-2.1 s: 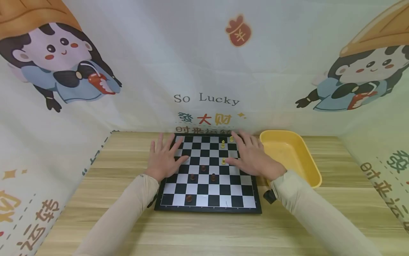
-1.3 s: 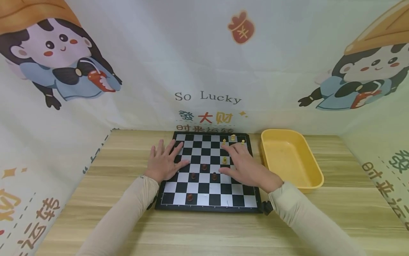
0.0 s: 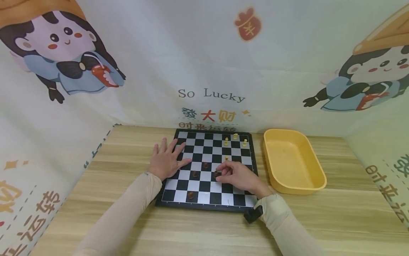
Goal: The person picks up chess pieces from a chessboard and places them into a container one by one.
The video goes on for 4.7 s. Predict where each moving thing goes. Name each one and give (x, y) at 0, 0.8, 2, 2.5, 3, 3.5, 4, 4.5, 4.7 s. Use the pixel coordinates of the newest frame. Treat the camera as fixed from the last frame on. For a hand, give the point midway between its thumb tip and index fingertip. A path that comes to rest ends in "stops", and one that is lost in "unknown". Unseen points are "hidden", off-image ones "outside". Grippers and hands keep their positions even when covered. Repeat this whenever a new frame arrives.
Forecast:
dark brown chess pawn: (217, 175) (216, 174) (217, 170) (220, 165) (227, 158) (238, 148) (257, 131) (277, 121) (277, 122)
right hand: (211, 172) (209, 172) (209, 169) (213, 167) (220, 160) (230, 150) (248, 135) (264, 125) (266, 126)

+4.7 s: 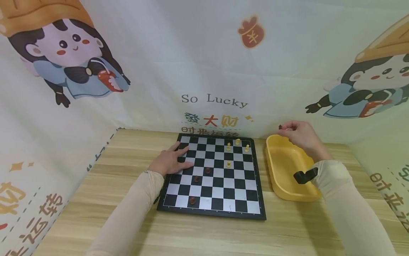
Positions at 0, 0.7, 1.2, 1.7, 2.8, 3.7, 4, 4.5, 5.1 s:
dark brown chess pawn: (280, 127) (277, 141) (275, 146) (275, 150) stops
right hand: (268, 131) (266, 142) (264, 147) (264, 152) (265, 146) (256, 140) (247, 140) (228, 151) (204, 171)

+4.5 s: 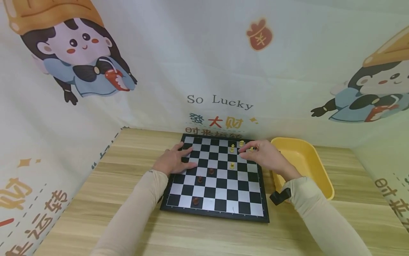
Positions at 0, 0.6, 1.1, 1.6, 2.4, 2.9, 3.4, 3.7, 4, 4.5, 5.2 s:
stout dark brown chess piece: (196, 202) (196, 202) (196, 202) (196, 202) (196, 202) (196, 201) (196, 200) (199, 202) (203, 197) (213, 185) (243, 172)
right hand: (232, 152) (208, 171) (195, 186) (190, 192) (190, 195) (190, 196) (190, 196) (193, 198) (198, 193) (207, 181) (234, 170)

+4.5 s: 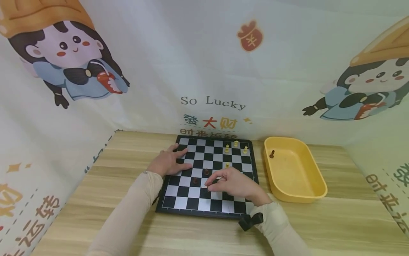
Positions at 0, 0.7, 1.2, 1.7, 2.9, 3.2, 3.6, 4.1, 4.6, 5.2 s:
stout dark brown chess piece: (209, 186) (238, 171) (255, 161) (268, 154) hidden hidden hidden (280, 154) (280, 156) (279, 158)
right hand: (202, 182) (229, 170) (245, 161) (256, 155) (268, 141) (269, 145) (267, 149) (267, 153) stops

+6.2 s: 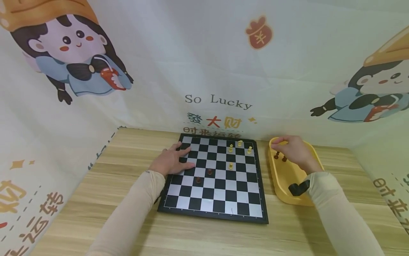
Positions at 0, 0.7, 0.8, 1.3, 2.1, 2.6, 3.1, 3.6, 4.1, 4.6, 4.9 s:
right hand: (262, 144) (238, 150) (235, 151) (223, 156) (211, 161) (205, 163) (202, 166) stops

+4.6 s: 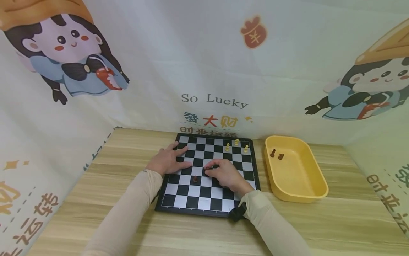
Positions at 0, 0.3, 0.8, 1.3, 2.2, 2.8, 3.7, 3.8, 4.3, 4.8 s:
dark brown chess pawn: (206, 169) (206, 169) (209, 166) (216, 161) (244, 142) (266, 133) (281, 136) (280, 136) (279, 143) (280, 147)
right hand: (199, 167) (199, 167) (203, 165) (208, 161) (235, 144) (254, 136) (268, 137) (268, 137) (267, 144) (267, 149)

